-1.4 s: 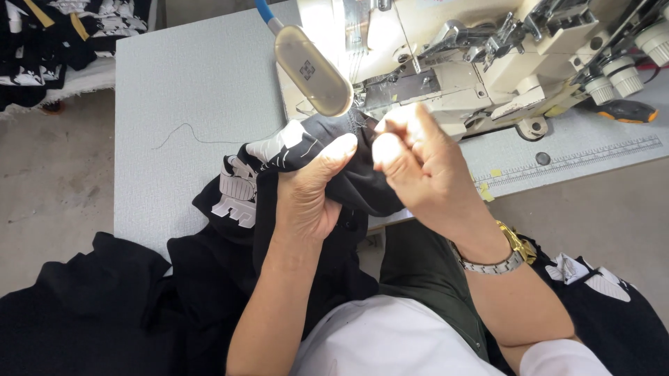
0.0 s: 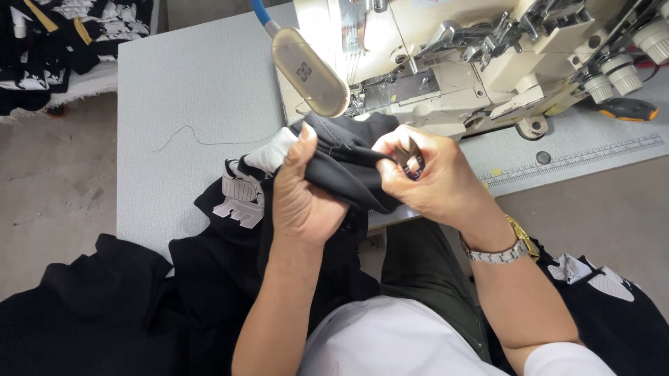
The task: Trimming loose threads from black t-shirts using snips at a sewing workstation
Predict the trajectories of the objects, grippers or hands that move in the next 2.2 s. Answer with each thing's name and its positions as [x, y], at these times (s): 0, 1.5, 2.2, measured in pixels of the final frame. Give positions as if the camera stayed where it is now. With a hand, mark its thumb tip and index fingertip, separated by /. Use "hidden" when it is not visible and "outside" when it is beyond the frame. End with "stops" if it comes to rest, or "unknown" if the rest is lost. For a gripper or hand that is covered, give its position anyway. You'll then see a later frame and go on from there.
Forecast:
black t-shirt with white print: [303, 198] [306, 194] [306, 177]
blue-handled thread snips: [412, 159] [391, 149] [420, 158]
left hand: [312, 131]/[328, 118] [346, 147]/[337, 123] [253, 140]/[248, 128]
right hand: [381, 165]/[376, 157] [367, 150]/[389, 168] [394, 161]/[395, 153]

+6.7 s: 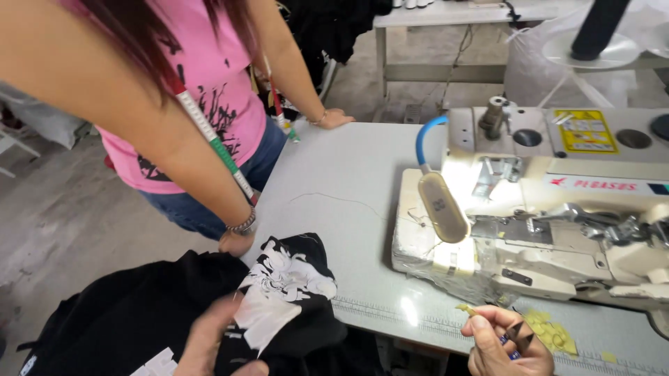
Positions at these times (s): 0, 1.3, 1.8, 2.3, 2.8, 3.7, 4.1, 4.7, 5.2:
black t-shirt with white print: hidden [398, 290] [398, 290] [398, 290] [398, 290] [398, 290] [412, 302] [416, 298] [414, 295]
blue-handled thread snips: [515, 339] [474, 323] [475, 316] [477, 309] [475, 307] [489, 311] [511, 302] [500, 297] [502, 289]
small yellow sticker: [466, 309] [455, 271] [445, 267] [448, 276] [441, 278] [452, 285] [469, 279] [452, 284] [452, 285]
right hand: [480, 318]/[475, 312] [454, 290]/[457, 279] [480, 304]/[451, 287] [463, 299]/[458, 291] [461, 300]/[455, 294] [455, 287]/[458, 280] [478, 282]/[478, 289] [458, 286]/[460, 296] [460, 281]/[468, 298]

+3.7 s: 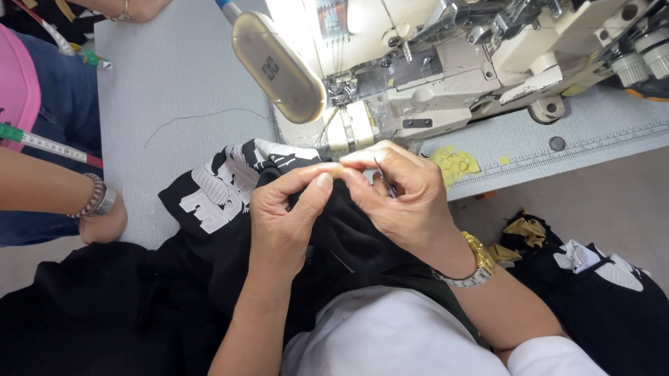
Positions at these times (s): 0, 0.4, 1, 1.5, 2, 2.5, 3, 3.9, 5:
black t-shirt with white print: [282, 219] [291, 218] [293, 215] [287, 212] [288, 208] [299, 196] [278, 197] [300, 197] [343, 203]
blue-handled thread snips: [386, 182] [406, 159] [394, 159] [393, 150] [405, 139] [530, 110] [501, 123] [455, 143] [610, 133]
small yellow sticker: [340, 170] [357, 153] [341, 167] [339, 170] [339, 148] [468, 116] [399, 97] hidden hidden
left hand: [332, 175]/[337, 162] [333, 180]/[315, 138] [318, 195]/[291, 131] [310, 191]/[285, 118] [280, 170]/[248, 75] [157, 100]/[132, 61] [170, 116]/[152, 38] [273, 121]/[237, 39] [353, 278]/[367, 239]
right hand: [343, 171]/[343, 161] [369, 151]/[369, 160] [348, 167]/[354, 177] [345, 162]/[361, 177] [354, 150]/[369, 155] [486, 89]/[474, 123] [345, 200]/[352, 170] [419, 116]/[423, 113] [550, 98]/[565, 103]

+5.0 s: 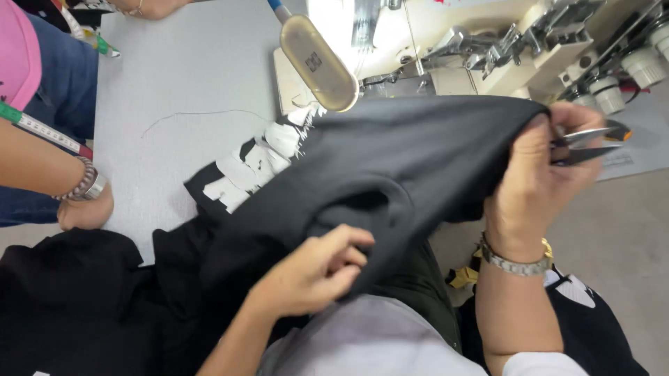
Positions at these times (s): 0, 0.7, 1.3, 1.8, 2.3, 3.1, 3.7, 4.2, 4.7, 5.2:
black t-shirt with white print: [355, 193] [234, 368] [307, 220] [315, 183] [324, 175] [320, 176] [317, 175] [327, 181] [340, 181] [340, 180]
blue-handled thread snips: [575, 146] [366, 214] [396, 164] [432, 127] [449, 117] [434, 113] [434, 112] [452, 124] [475, 133] [461, 132]
left hand: [354, 269]/[368, 234] outside/[119, 338] [289, 148]/[290, 141] [290, 101]/[287, 87] [309, 96]/[297, 85] [276, 80]/[264, 82] [267, 75]/[260, 76] [285, 81]/[273, 90] [298, 85]/[293, 111] [305, 83]/[298, 66]
right hand: [531, 117]/[541, 122] [337, 221]/[324, 205] [356, 174]/[356, 169] [398, 131]/[394, 127] [398, 130]/[411, 129] [398, 120]/[432, 132] [396, 121]/[431, 137] [407, 133]/[424, 133] [430, 135]/[444, 151] [419, 143]/[445, 143]

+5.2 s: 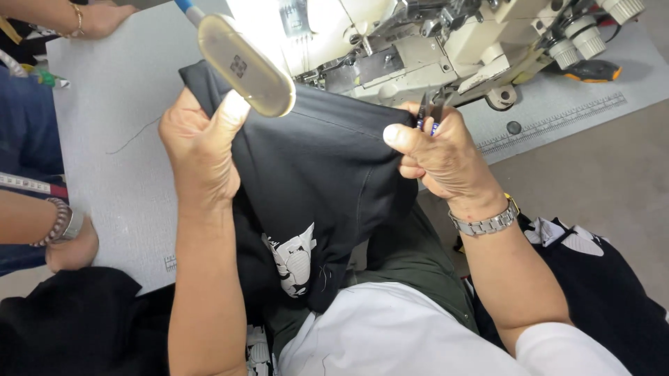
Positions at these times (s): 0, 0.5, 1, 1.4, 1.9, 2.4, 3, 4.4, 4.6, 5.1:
black t-shirt with white print: [308, 188] [294, 189] [310, 199] [308, 195] [249, 202] [292, 206] [301, 198] [302, 195] stops
blue-handled thread snips: [430, 113] [406, 110] [405, 104] [344, 141] [251, 198] [320, 146] [337, 144] [341, 155] stops
left hand: [247, 91]/[236, 73] [211, 96]/[210, 79] [285, 151]/[286, 127] [279, 125]/[281, 117] [175, 141]/[193, 144] [264, 115]/[266, 113] [275, 116]/[283, 105] [284, 125]/[295, 115] [285, 126]/[295, 117] [290, 126]/[300, 118]
right hand: [387, 132]/[415, 126] [361, 130]/[398, 128] [354, 119]/[395, 127] [391, 89]/[372, 88] [267, 195]/[248, 188] [308, 153]/[305, 142] [317, 141]/[321, 146] [325, 145]/[323, 140] [327, 149]/[328, 155] [325, 147]/[331, 153]

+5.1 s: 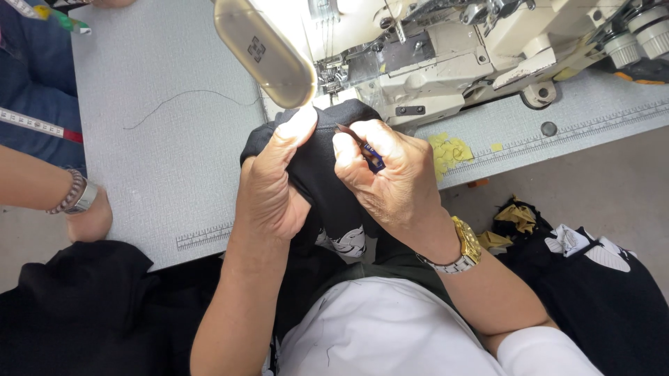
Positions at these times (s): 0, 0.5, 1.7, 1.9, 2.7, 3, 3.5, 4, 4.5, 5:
blue-handled thread snips: [364, 148] [362, 154] [431, 118] [430, 112] [401, 145] [439, 130] [475, 98] [489, 120] [459, 128] [437, 130]
left hand: [312, 116]/[323, 107] [313, 119]/[320, 109] [282, 88]/[285, 92] [310, 106]/[301, 101] [339, 130]/[324, 120] [335, 129]/[323, 111] [260, 89]/[259, 96] [277, 81]/[288, 93] [259, 115]/[260, 105] [224, 116]/[227, 110]
right hand: [347, 140]/[354, 147] [349, 142]/[353, 149] [386, 139]/[380, 139] [380, 137]/[373, 136] [376, 126]/[377, 136] [398, 118]/[394, 117] [417, 108]/[419, 118] [452, 112]/[448, 117] [420, 129]/[417, 138] [399, 128]/[402, 148]

